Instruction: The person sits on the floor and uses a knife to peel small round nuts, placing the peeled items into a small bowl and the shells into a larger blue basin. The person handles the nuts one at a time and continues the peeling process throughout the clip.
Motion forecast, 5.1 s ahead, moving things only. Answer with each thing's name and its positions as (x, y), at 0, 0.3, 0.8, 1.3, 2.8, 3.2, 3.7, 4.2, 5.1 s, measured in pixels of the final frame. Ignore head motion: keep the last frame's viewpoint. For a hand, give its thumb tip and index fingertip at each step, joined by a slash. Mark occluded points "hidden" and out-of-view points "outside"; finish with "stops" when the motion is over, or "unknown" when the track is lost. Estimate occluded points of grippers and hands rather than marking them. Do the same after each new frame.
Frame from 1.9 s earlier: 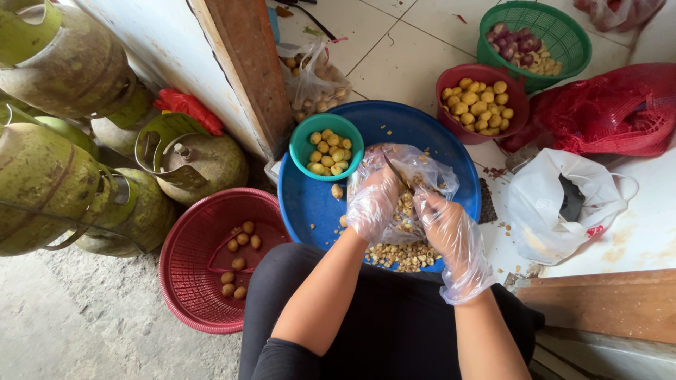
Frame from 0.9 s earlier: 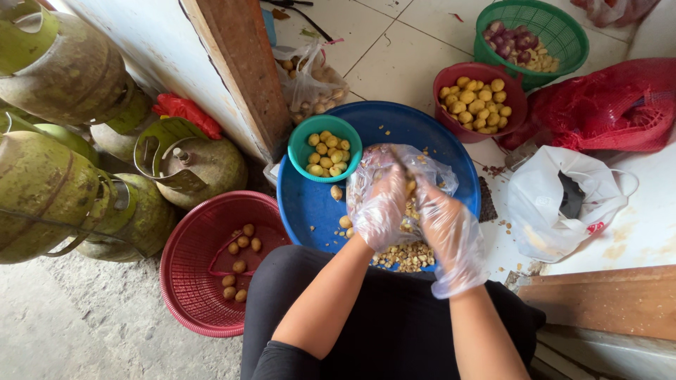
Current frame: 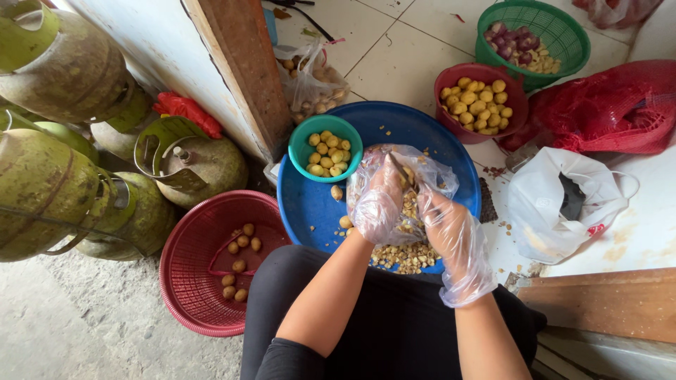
small paring knife: (400, 170) (407, 163) (388, 177) (401, 166) (394, 172) (409, 164) (388, 174) (399, 170) (409, 172)
left hand: (390, 159)/(405, 166) (398, 164)/(412, 182) (383, 164)/(405, 167) (392, 173)/(406, 181) (393, 173)/(390, 157) (389, 160)/(412, 170) (387, 172)/(394, 163) (385, 166)/(402, 168) (387, 167)/(402, 171)
right hand: (421, 200)/(422, 193) (422, 193)/(420, 183) (408, 204)/(406, 184) (419, 198)/(417, 182) (415, 204)/(414, 186) (422, 194)/(422, 184) (412, 209)/(411, 191) (415, 206)/(415, 189) (420, 203)/(413, 206)

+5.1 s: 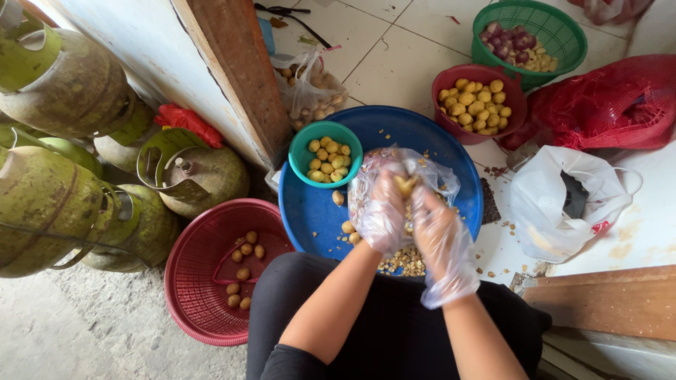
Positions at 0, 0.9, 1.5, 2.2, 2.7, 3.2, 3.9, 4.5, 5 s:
small paring knife: (408, 174) (404, 166) (394, 174) (412, 166) (395, 175) (411, 167) (403, 171) (388, 174) (384, 177)
left hand: (387, 170)/(402, 174) (395, 170)/(415, 176) (387, 166)/(403, 166) (407, 172)/(419, 173) (400, 180)/(398, 169) (400, 174)/(416, 172) (391, 172)/(398, 166) (379, 160)/(397, 165) (377, 167)/(396, 171)
right hand: (419, 205)/(413, 208) (422, 202)/(416, 195) (417, 209)/(416, 191) (421, 190)/(422, 181) (411, 201)/(415, 189) (422, 196)/(423, 188) (414, 198)/(419, 188) (411, 207)/(411, 188) (405, 203)/(401, 183)

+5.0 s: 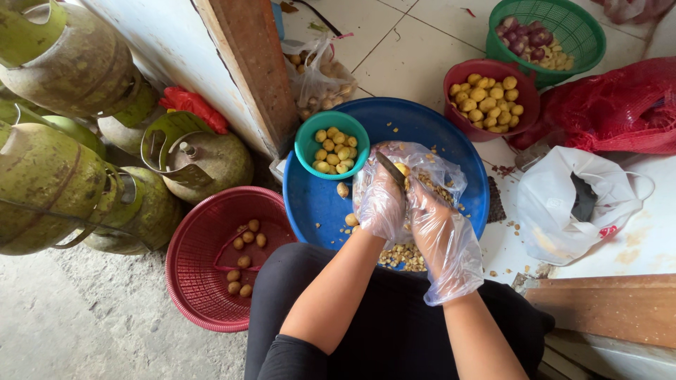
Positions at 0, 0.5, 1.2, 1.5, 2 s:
small paring knife: (392, 170) (399, 167) (395, 169) (409, 159) (397, 169)
left hand: (383, 158)/(402, 164) (392, 164)/(394, 155) (394, 160)/(403, 168) (401, 161)/(412, 168) (392, 158)/(410, 169)
right hand: (412, 198)/(409, 176) (417, 197)/(418, 179) (417, 199)/(418, 179) (425, 193)/(422, 185) (418, 197)/(421, 186)

